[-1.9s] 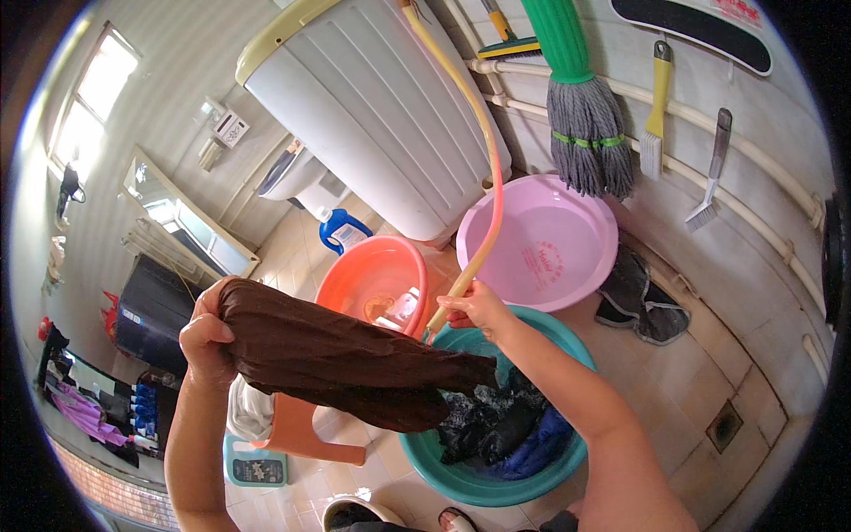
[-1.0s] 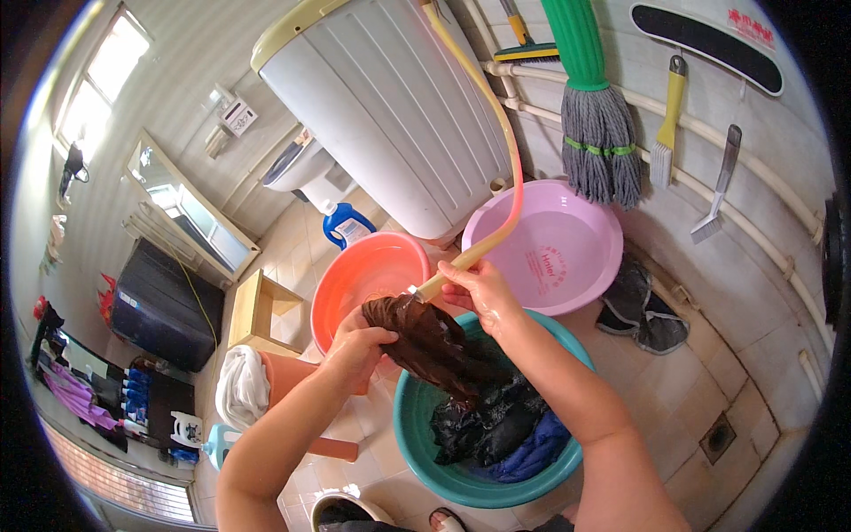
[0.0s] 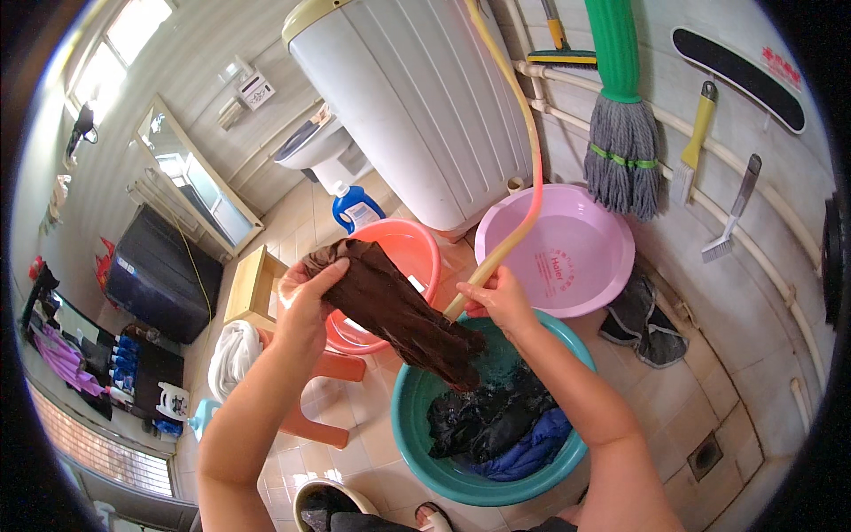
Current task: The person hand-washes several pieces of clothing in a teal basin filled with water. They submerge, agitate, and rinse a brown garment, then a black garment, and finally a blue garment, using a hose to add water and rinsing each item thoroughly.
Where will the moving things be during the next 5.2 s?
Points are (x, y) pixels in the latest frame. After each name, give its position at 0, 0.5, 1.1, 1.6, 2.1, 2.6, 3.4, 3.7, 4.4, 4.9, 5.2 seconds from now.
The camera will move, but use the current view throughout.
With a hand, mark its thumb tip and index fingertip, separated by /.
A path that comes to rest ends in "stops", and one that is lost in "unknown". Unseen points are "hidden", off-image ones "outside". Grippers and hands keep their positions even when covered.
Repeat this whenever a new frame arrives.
brown garment: (396, 309) (402, 323) (431, 355) (443, 352) (396, 319) (353, 309) (313, 317) (327, 312) (282, 335) (320, 359) (307, 357)
left hand: (342, 261)/(339, 251) (365, 304)/(355, 262) (389, 334)/(396, 318) (408, 331)/(405, 318) (308, 273)/(317, 261) (252, 255)/(276, 245) (214, 261)/(242, 242) (213, 266)/(241, 249) (204, 282)/(236, 263) (333, 426)/(340, 403) (341, 376)/(402, 373)
right hand: (461, 283)/(477, 277) (456, 273)/(469, 269) (448, 266)/(456, 268) (441, 265)/(451, 267) (456, 277)/(467, 276) (466, 313)/(478, 310) (490, 387)/(492, 391) (462, 360)/(453, 366) (380, 393)/(375, 313) (366, 331)/(350, 300) (353, 344)/(331, 315)

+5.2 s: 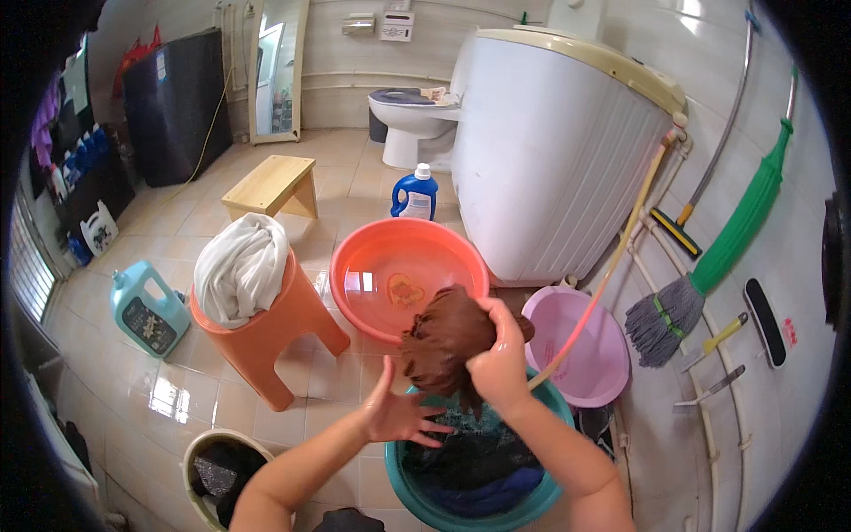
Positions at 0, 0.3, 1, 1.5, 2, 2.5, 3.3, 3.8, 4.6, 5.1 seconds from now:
brown garment: (448, 342) (386, 373) (430, 363) (491, 409) (498, 437) (352, 372) (235, 476) (305, 462) stops
black garment with tan lining: (468, 459) (468, 459) (468, 459) (468, 459) (468, 459) (468, 459) (468, 459) (468, 459) (474, 441) (470, 443)
left hand: (387, 359)/(442, 385) (381, 356)/(408, 350) (420, 367)/(419, 351) (484, 437)/(493, 413) (485, 470)/(492, 453) (336, 375)/(340, 351) (245, 473)/(226, 470) (280, 456)/(269, 443) (436, 448)/(438, 431) (439, 457)/(456, 436)
right hand: (470, 346)/(472, 309) (407, 430)/(426, 386) (504, 367)/(486, 356) (453, 408)/(452, 403) (455, 434)/(455, 420) (433, 411)/(420, 412) (431, 407)/(427, 407) (503, 379)/(499, 379) (507, 443)/(508, 426) (478, 486)/(481, 445)

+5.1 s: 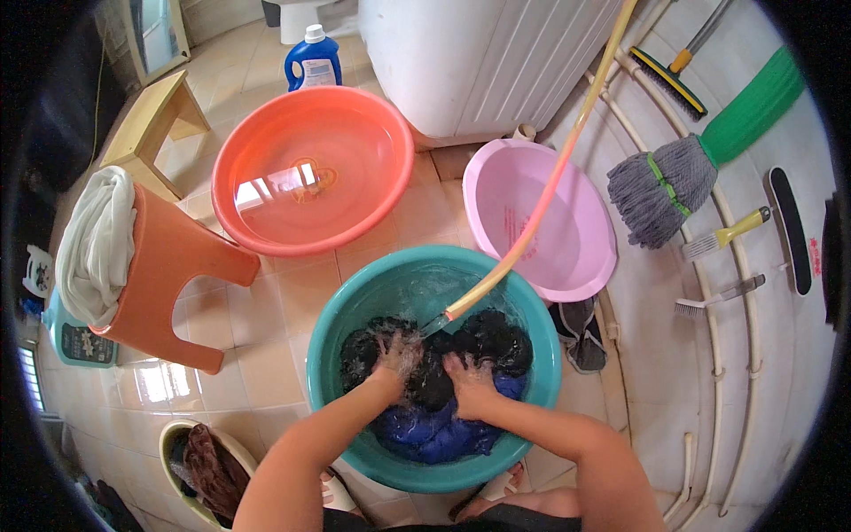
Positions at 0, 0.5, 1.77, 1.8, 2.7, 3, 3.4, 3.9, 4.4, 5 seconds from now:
black garment with tan lining: (433, 359) (425, 344) (419, 338) (420, 338) (455, 379) (454, 357) (437, 345) (492, 372) (476, 372) (433, 346)
left hand: (400, 382)/(416, 350) (419, 405)/(410, 390) (416, 367)/(416, 350) (417, 362)/(416, 346) (439, 368)/(417, 352) (420, 392)/(400, 346) (397, 361)/(385, 354) (431, 364)/(412, 361) (428, 383)/(412, 327) (414, 369)/(401, 343)
right hand: (453, 412)/(447, 358) (461, 368)/(462, 340) (449, 347)/(441, 327) (447, 345)/(445, 322) (498, 346)/(507, 346) (437, 385)/(442, 345) (441, 359)/(444, 354) (597, 350)/(587, 338) (549, 347)/(543, 327) (436, 356)/(434, 329)

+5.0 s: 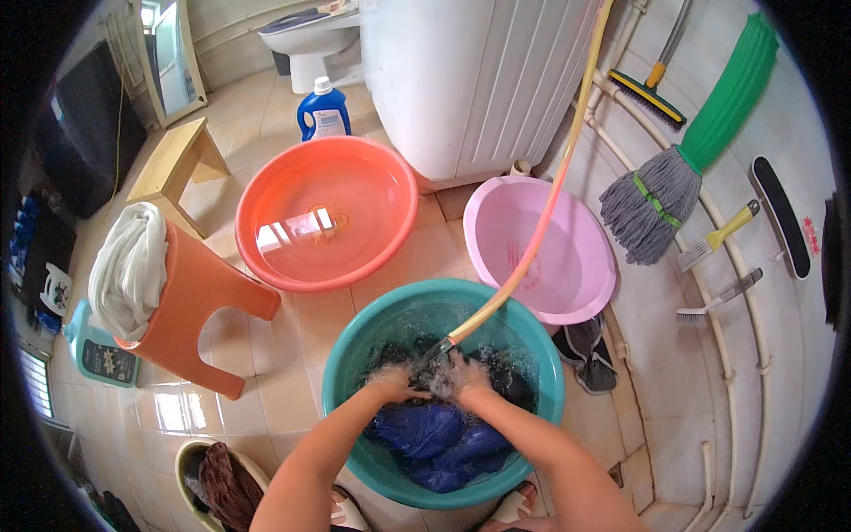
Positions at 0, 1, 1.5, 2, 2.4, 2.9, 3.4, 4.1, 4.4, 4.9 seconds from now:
black garment with tan lining: (441, 375) (438, 391) (431, 372) (431, 381) (438, 388) (463, 382) (432, 379) (437, 375) (436, 373) (440, 391)
left hand: (424, 397)/(412, 374) (418, 366)/(394, 361) (410, 414)/(411, 386) (362, 390)/(371, 381) (382, 397)/(378, 372) (373, 393)/(355, 396) (438, 421)/(432, 379) (411, 367)/(402, 358) (416, 424)/(423, 395) (438, 433)/(439, 409)
right hand: (444, 384)/(441, 358) (472, 359)/(478, 346) (447, 397)/(444, 366) (491, 396)/(490, 366) (495, 389)/(484, 371) (529, 359)/(524, 347) (449, 411)/(453, 370) (473, 362)/(479, 352) (448, 415)/(466, 400) (478, 383)/(467, 386)

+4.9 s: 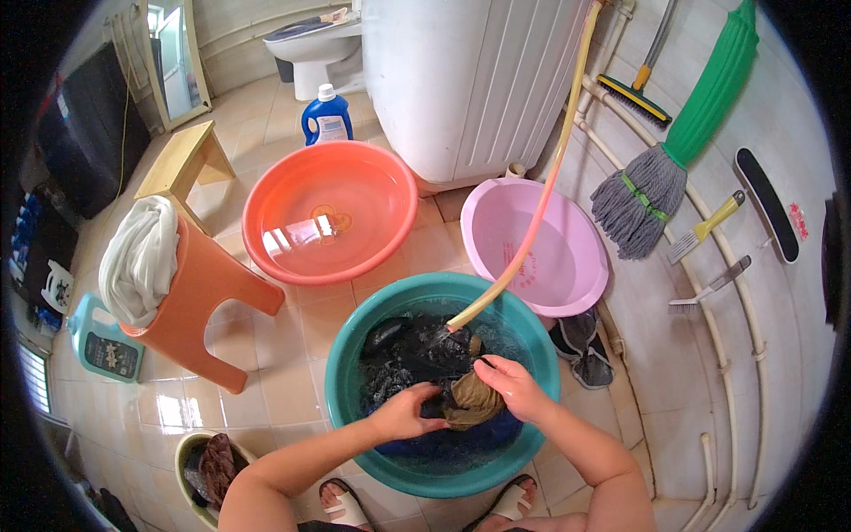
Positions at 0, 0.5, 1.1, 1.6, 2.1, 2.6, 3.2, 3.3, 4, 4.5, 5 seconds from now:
black garment with tan lining: (441, 378) (450, 370) (439, 367) (434, 366) (436, 361) (432, 368) (427, 369) (427, 368) (425, 364) (422, 366) (393, 355)
left hand: (439, 420)/(441, 397) (381, 351)/(387, 353) (419, 392)/(420, 365) (400, 367)/(392, 359) (342, 336)/(348, 333) (421, 383)/(415, 356) (405, 349)/(421, 359) (404, 362)/(419, 364) (424, 395)/(413, 362) (403, 387)/(402, 381) (365, 355)/(369, 331)
right hand: (478, 367)/(467, 371) (528, 354)/(536, 344) (448, 405)/(450, 368) (467, 371)/(463, 366) (515, 346)/(503, 337) (440, 388)/(443, 355) (408, 390)/(419, 384) (399, 395)/(413, 393) (436, 401)/(440, 362) (437, 391)/(443, 358) (442, 404)/(452, 358)

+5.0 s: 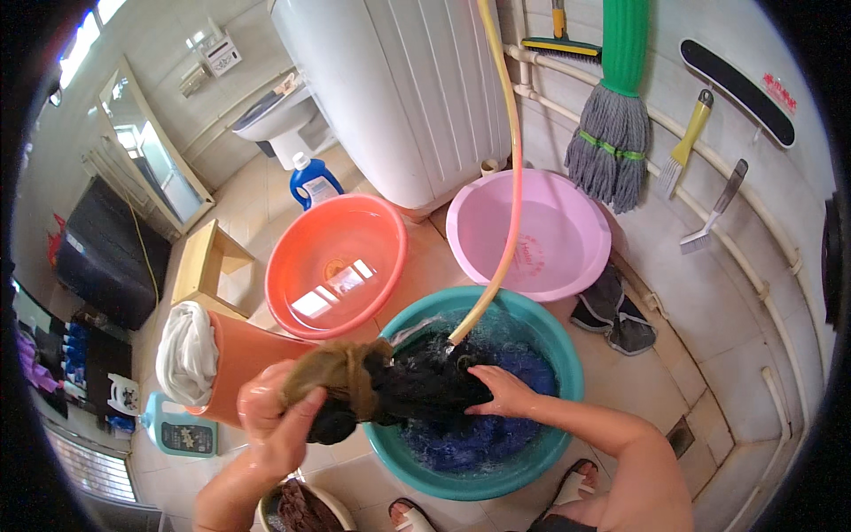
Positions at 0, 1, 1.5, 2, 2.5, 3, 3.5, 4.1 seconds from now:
black garment with tan lining: (388, 383) (397, 379) (459, 381) (443, 392) (448, 421) (459, 394) (455, 387) (451, 387)
left hand: (315, 392)/(318, 374) (218, 358)/(228, 342) (443, 414)/(420, 377) (416, 369)/(432, 368) (424, 391)/(437, 391) (425, 383)/(406, 389) (426, 401)/(421, 405) (345, 374)/(350, 368)
right hand: (469, 412)/(471, 367) (574, 283)/(544, 275) (468, 407)/(461, 365) (460, 364)/(463, 353) (427, 401)/(437, 392) (483, 379)/(491, 340) (486, 392)/(481, 362) (524, 358)/(527, 332)

